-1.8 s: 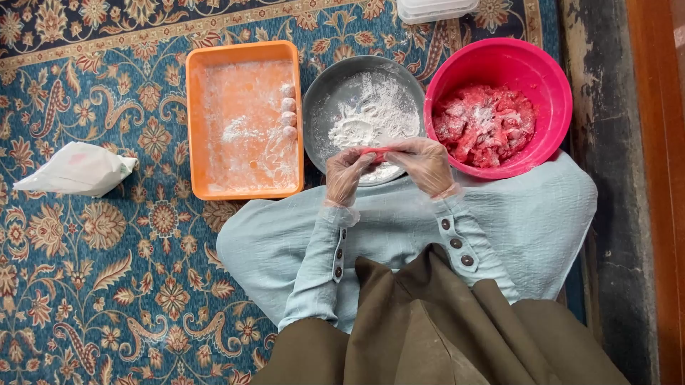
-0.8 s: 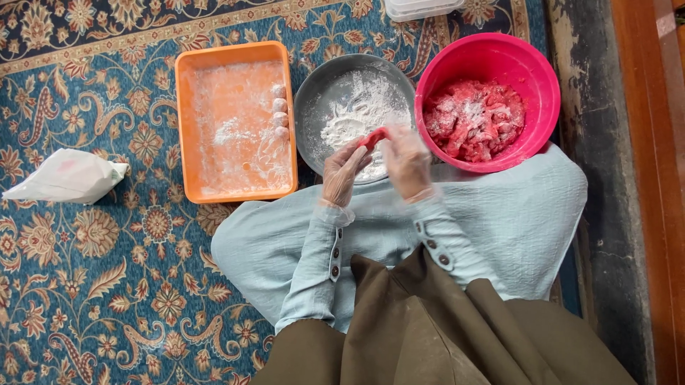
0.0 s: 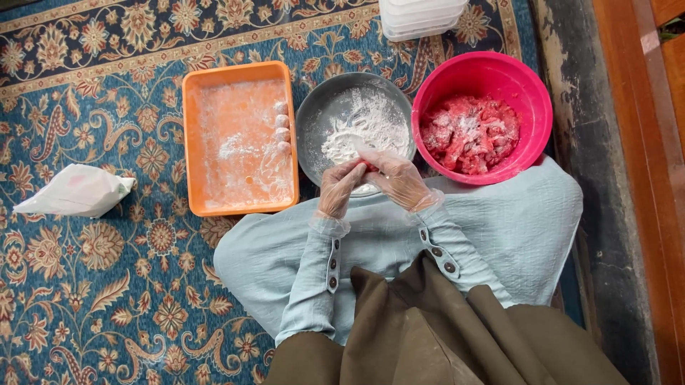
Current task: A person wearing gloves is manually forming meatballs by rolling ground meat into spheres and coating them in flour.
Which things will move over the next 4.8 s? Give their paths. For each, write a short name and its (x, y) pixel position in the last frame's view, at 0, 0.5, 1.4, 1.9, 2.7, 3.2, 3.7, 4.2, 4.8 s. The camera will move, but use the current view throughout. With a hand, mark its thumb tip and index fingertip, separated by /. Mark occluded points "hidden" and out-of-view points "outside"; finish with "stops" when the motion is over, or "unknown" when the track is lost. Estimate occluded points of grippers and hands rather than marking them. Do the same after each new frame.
small piece of red meat mixture: (369, 167) (370, 165) (367, 165) (362, 160) (373, 163) (380, 156) (357, 155) (367, 168) (376, 164)
right hand: (360, 176)/(355, 152) (386, 169)/(387, 155) (371, 167)/(361, 147) (360, 176)/(360, 140) (386, 165)/(386, 152) (397, 155)/(400, 141) (371, 178)/(364, 146) (368, 179)/(360, 158) (392, 167)/(391, 153)

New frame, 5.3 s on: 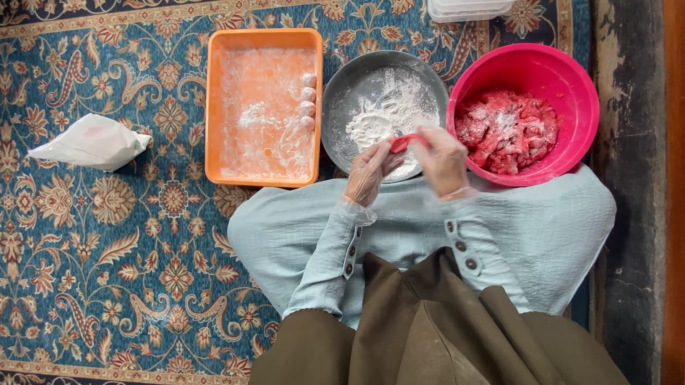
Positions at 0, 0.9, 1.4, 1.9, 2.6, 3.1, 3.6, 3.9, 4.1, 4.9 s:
small piece of red meat mixture: (404, 141) (401, 155) (408, 152) (409, 142) (398, 150) (406, 147) (408, 142) (410, 132) (395, 134) (406, 150)
left hand: (387, 142)/(394, 136) (400, 154)/(399, 149) (394, 151)/(393, 150) (393, 147)/(396, 139) (398, 154)/(398, 143) (402, 147)/(398, 144) (385, 139)/(384, 139) (389, 136)/(395, 127) (396, 142)/(393, 130) (401, 150)/(400, 146)
right hand: (407, 142)/(411, 131) (400, 163)/(398, 145) (426, 158)/(427, 143) (418, 142)/(423, 132) (394, 168)/(398, 125) (416, 153)/(418, 138) (434, 147)/(438, 134) (422, 138)/(418, 122) (392, 162)/(401, 123) (414, 158)/(414, 143)

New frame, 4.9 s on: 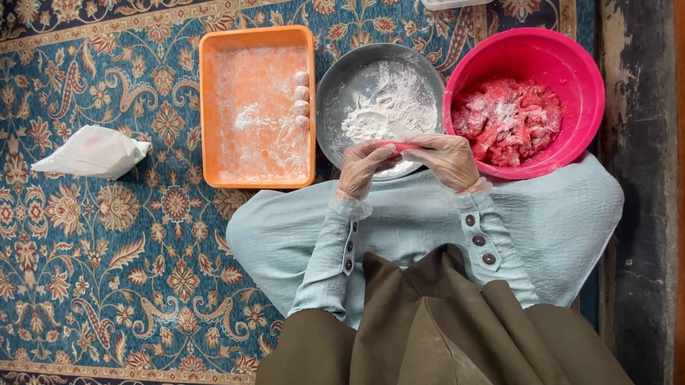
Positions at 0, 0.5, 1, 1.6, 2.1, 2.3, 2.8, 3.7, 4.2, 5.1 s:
small piece of red meat mixture: (398, 148) (401, 144) (402, 134) (387, 140) (396, 149) (399, 149) (403, 145) (388, 141) (395, 155) (404, 142)
left hand: (393, 148)/(393, 143) (383, 143)/(382, 140) (380, 135)/(387, 128) (387, 141)/(385, 131) (397, 148)/(394, 144) (393, 147)/(391, 145) (382, 144)/(382, 140) (389, 145)/(385, 133) (396, 149)/(393, 147) (386, 141)/(386, 139)
right hand: (406, 156)/(405, 141) (422, 148)/(425, 132) (417, 134)/(420, 123) (385, 157)/(397, 114) (403, 156)/(401, 145) (416, 155)/(414, 143) (433, 151)/(434, 137) (386, 160)/(397, 120) (402, 160)/(401, 146) (425, 143)/(430, 128)

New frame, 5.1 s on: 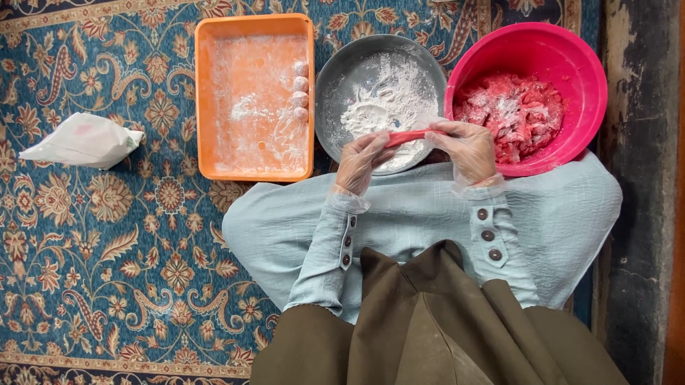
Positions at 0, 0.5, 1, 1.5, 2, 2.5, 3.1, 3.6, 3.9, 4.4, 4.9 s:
small piece of red meat mixture: (405, 137) (384, 131) (391, 143) (404, 145) (407, 136) (389, 134) (398, 146) (409, 145) (404, 135) (382, 134) (386, 138)
left hand: (387, 135)/(386, 134) (389, 139)/(383, 124) (395, 144)/(393, 139) (388, 142)/(387, 140) (387, 136)/(387, 134) (385, 132)/(390, 125) (397, 146)/(393, 142) (393, 144)/(392, 142) (389, 137)/(394, 130) (391, 142)/(386, 126) (378, 136)/(391, 129)
right hand: (426, 138)/(431, 123) (386, 158)/(390, 107) (396, 152)/(393, 138) (425, 150)/(429, 134) (429, 136)/(436, 121) (402, 153)/(393, 108) (407, 153)/(406, 138) (432, 148)/(435, 131) (417, 142)/(422, 123) (394, 151)/(387, 120) (384, 147)/(386, 123)

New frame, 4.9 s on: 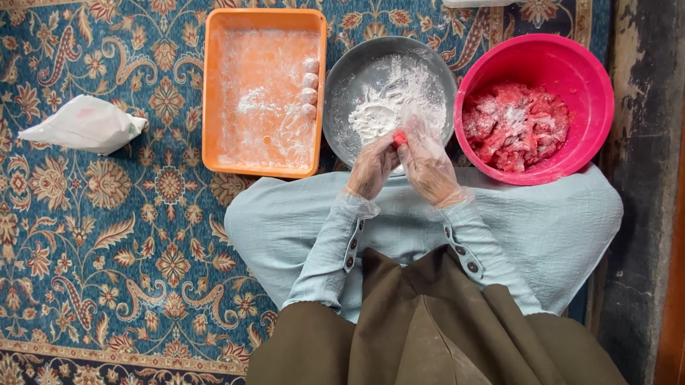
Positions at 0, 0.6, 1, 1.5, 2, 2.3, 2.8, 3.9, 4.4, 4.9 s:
left hand: (391, 135)/(404, 129) (388, 141)/(406, 134) (370, 131)/(405, 124) (382, 141)/(411, 136) (364, 134)/(407, 127) (377, 139)/(408, 131) (365, 132)/(400, 116) (368, 130)/(400, 115) (362, 131)/(401, 118) (369, 136)/(408, 121)
right hand: (397, 146)/(400, 122) (382, 151)/(389, 107) (404, 159)/(413, 117) (385, 148)/(394, 101) (391, 178)/(403, 130) (368, 169)/(367, 127) (378, 198)/(393, 134) (366, 219)/(375, 157) (375, 180)/(392, 111) (359, 221)/(364, 153)

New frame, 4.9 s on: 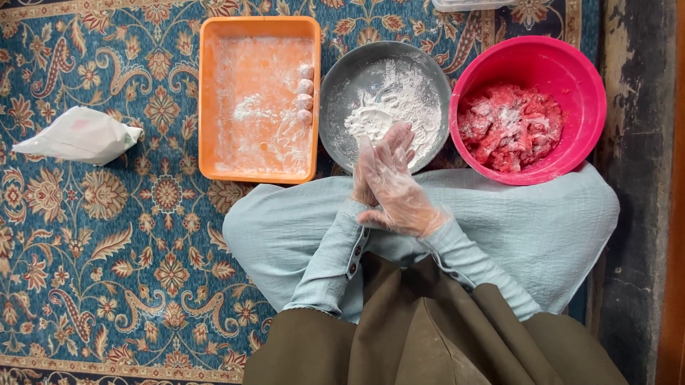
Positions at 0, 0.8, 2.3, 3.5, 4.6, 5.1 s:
small piece of red meat mixture: hidden hidden (394, 148) (385, 163) (389, 142) (381, 134)
left hand: (360, 139)/(399, 123) (350, 134)/(384, 120) (370, 138)/(395, 124) (353, 133)/(387, 119) (379, 139)/(387, 142) (331, 128)/(330, 124)
right hand: (353, 223)/(356, 155) (362, 237)/(369, 165) (382, 161)/(401, 111) (383, 190)/(394, 141) (383, 152)/(388, 134) (384, 133)/(381, 120)

